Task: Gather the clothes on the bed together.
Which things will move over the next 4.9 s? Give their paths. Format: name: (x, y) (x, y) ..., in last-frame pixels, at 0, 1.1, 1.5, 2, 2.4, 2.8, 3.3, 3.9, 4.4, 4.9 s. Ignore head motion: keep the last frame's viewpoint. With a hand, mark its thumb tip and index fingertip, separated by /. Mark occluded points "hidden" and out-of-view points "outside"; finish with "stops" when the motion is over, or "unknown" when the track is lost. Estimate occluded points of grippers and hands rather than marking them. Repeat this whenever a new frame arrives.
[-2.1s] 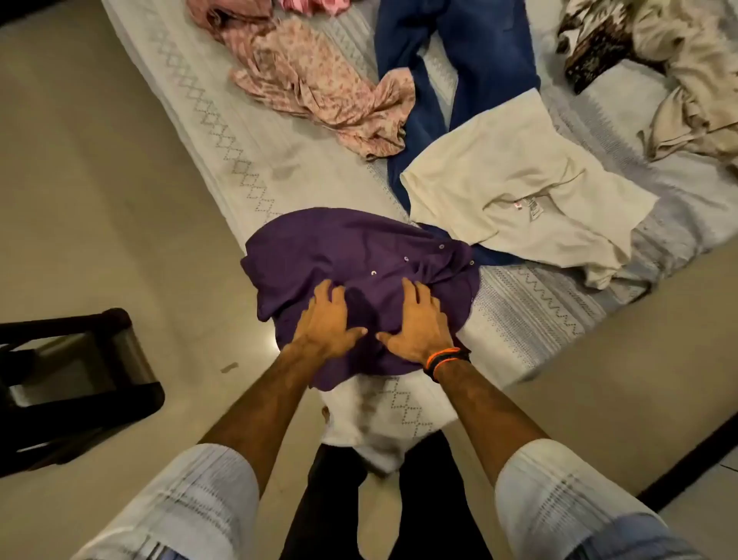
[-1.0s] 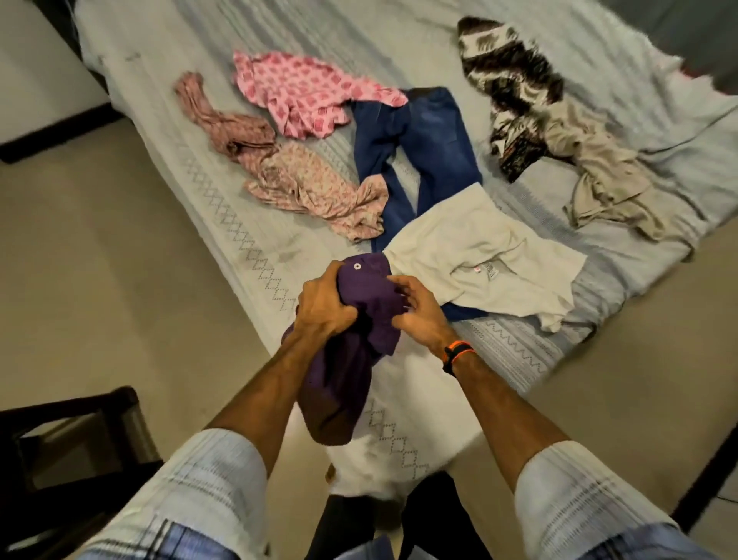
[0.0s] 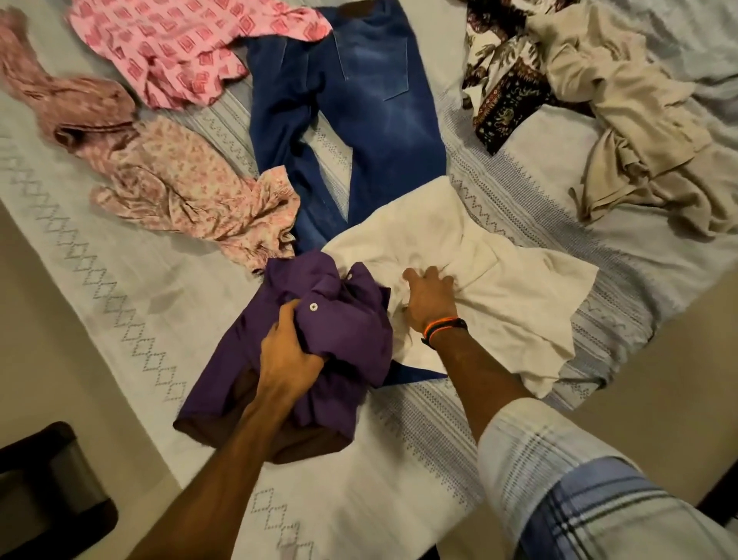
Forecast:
purple buttoned shirt: (306, 346) (169, 425) (140, 464) outside outside outside (114, 159) (116, 196) stops
white T-shirt: (473, 283) (374, 381) (350, 428) (160, 456) (161, 277) (71, 103) (187, 130) (223, 172) (193, 185) (193, 185)
blue jeans: (357, 115) (357, 115) (357, 115) (357, 115) (357, 115) (357, 115) (357, 115) (357, 115) (357, 115) (363, 151)
left hand: (333, 341)/(302, 300) (62, 459)/(52, 368) outside outside outside outside outside (164, 93)/(186, 70) (289, 101)/(302, 86) (314, 96)/(316, 81)
right hand: (410, 305)/(409, 278) (45, 483)/(74, 426) outside outside outside/(14, 199) outside (84, 153)/(138, 116) (204, 123)/(244, 118) (320, 130)/(344, 115) (324, 132)/(352, 126)

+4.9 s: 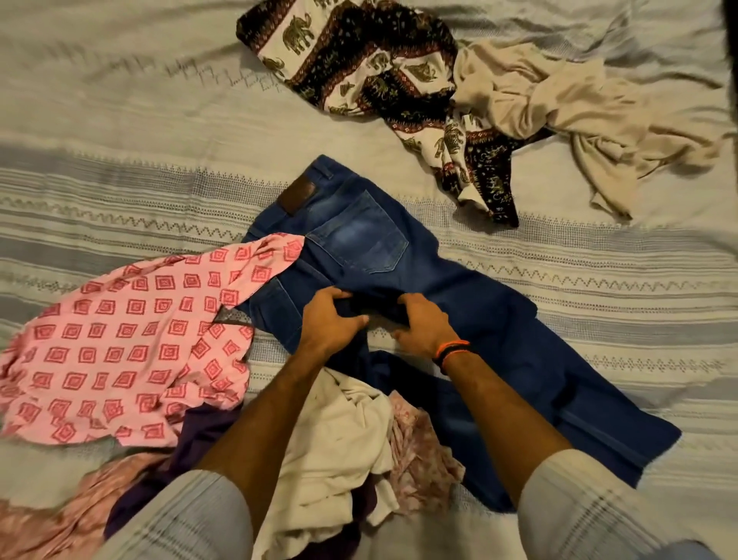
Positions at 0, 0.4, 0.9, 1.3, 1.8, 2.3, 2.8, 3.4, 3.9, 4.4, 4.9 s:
blue jeans: (432, 318) (434, 386) (144, 451) (259, 474) (267, 437) stops
left hand: (368, 318)/(346, 296) (369, 334)/(339, 318) unknown
right hand: (393, 334)/(400, 303) (341, 402)/(384, 353) outside outside outside outside outside outside outside outside outside/(716, 56)

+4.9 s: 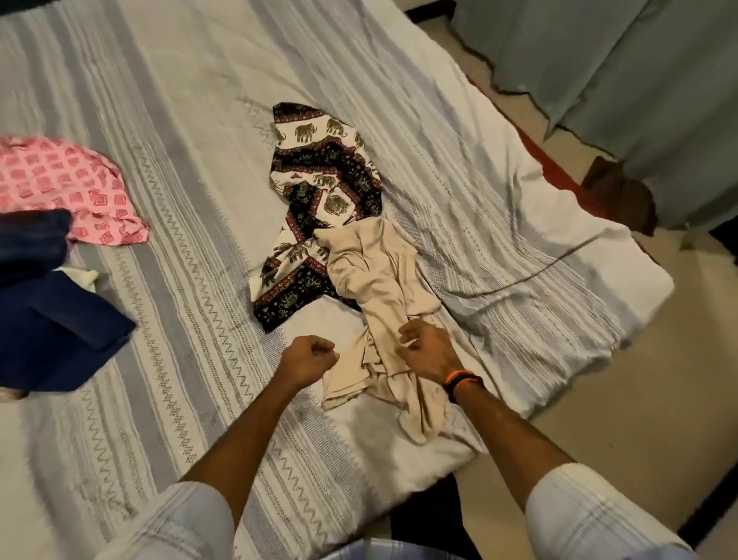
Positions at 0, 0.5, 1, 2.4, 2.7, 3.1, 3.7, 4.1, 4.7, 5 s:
black and white elephant-print garment: (317, 196) (317, 196) (324, 190) outside outside outside outside outside outside outside
beige garment: (386, 312) (386, 312) (378, 298) outside outside outside outside outside outside outside
left hand: (337, 359)/(332, 353) (337, 261)/(307, 237) (322, 247)/(325, 228) outside outside outside outside outside outside outside
right hand: (398, 352)/(400, 337) (360, 305)/(364, 258) (370, 295)/(359, 262) outside outside outside outside outside outside outside

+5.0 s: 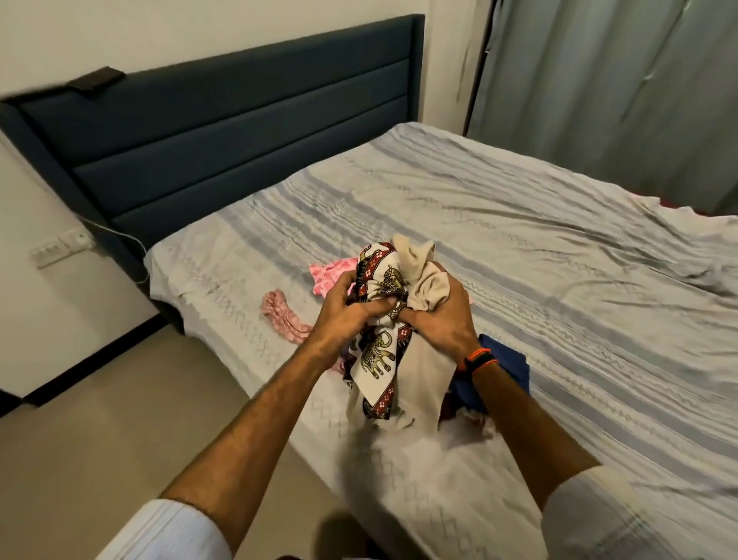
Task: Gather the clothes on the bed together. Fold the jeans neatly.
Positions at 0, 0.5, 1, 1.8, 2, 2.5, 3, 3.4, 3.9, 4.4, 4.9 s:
blue jeans: (498, 369) (498, 369) (498, 369) (498, 369) (498, 369) (449, 360) (383, 267) (369, 280) (360, 268) (353, 250) (361, 225)
black and white elephant-print garment: (378, 321) (350, 219) (352, 265) (331, 324) stops
beige garment: (422, 329) (365, 213) (373, 258) (322, 257) stops
left hand: (394, 303)/(375, 277) (365, 190)/(360, 180) (359, 278)/(360, 273) (438, 360)/(439, 344) (433, 411)/(445, 358) (431, 371)/(432, 353) (362, 291)/(373, 276) (356, 307)/(367, 288) (344, 263)/(337, 250) (356, 240)/(324, 217) (371, 195)/(378, 219)
right hand: (392, 310)/(406, 273) (367, 198)/(384, 173) (379, 277)/(395, 265) (456, 366)/(481, 363) (473, 385)/(512, 391) (446, 376)/(470, 376) (394, 283)/(411, 281) (387, 316)/(412, 315) (366, 298)/(369, 283) (384, 240)/(380, 237) (381, 162)/(384, 174)

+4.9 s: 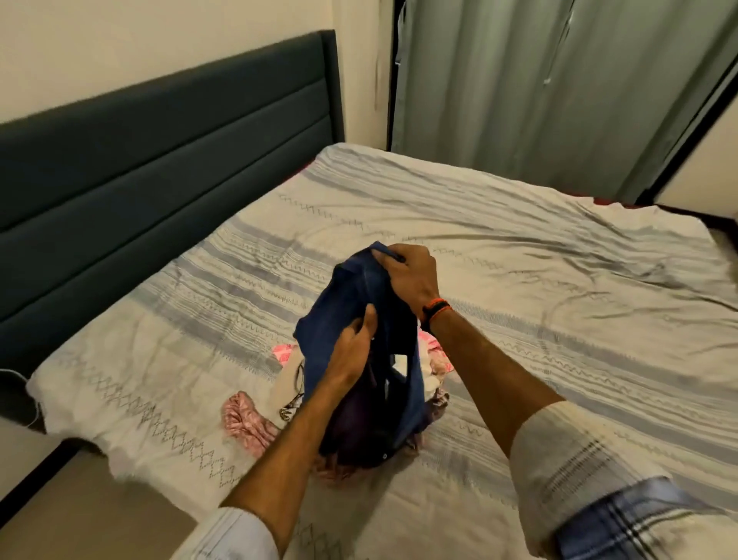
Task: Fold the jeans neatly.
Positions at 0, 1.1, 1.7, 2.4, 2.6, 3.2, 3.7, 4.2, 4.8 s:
blue jeans: (357, 329) (533, 394) (513, 399) (551, 410) (583, 402) (559, 363) (585, 375) (553, 422) (543, 408)
left hand: (378, 304)/(383, 322) (535, 303)/(547, 332) (475, 345)/(474, 341) (573, 391)/(577, 369) (512, 299)/(534, 342) (611, 341)/(593, 292) (545, 343)/(501, 302) (547, 304)/(554, 297) (531, 280)/(572, 297)
right hand: (377, 252)/(387, 270) (540, 350)/(538, 328) (548, 412)/(524, 380) (559, 318)/(559, 321) (588, 348)/(567, 312) (712, 293)/(621, 307) (661, 286)/(646, 269) (586, 318)/(573, 321) (572, 325)/(565, 284)

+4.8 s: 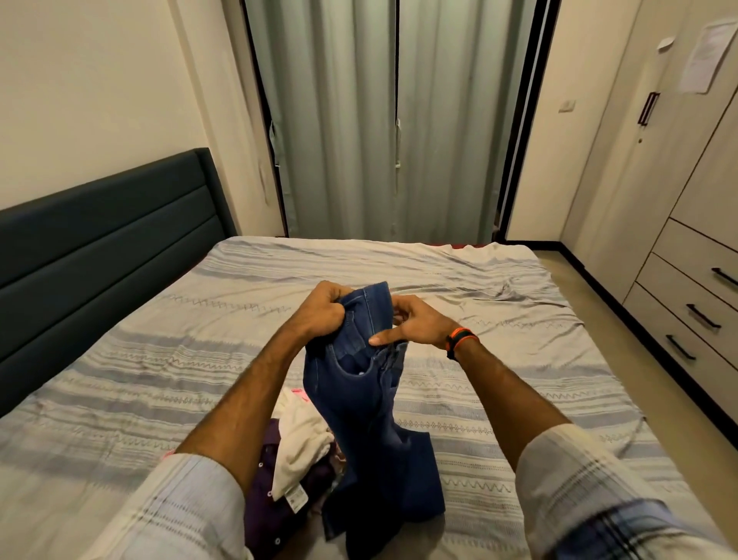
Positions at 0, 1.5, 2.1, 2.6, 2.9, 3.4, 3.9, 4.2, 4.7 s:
blue jeans: (367, 416) (371, 428) (376, 424) (382, 395) (404, 354) (444, 240) (468, 172) (464, 293) (458, 352)
left hand: (335, 314)/(361, 320) (366, 350)/(369, 294) (358, 333)/(340, 298) (317, 309)/(300, 312) (337, 267)/(327, 264) (379, 93)/(363, 95) (381, 12)/(359, 13) (382, 200)/(366, 196) (376, 247)/(364, 247)
right hand: (371, 341)/(365, 312) (364, 320)/(374, 327) (378, 320)/(381, 320) (447, 275)/(453, 279) (481, 249)/(488, 252) (549, 83)/(552, 95) outside (550, 162)/(561, 166) (542, 228)/(544, 230)

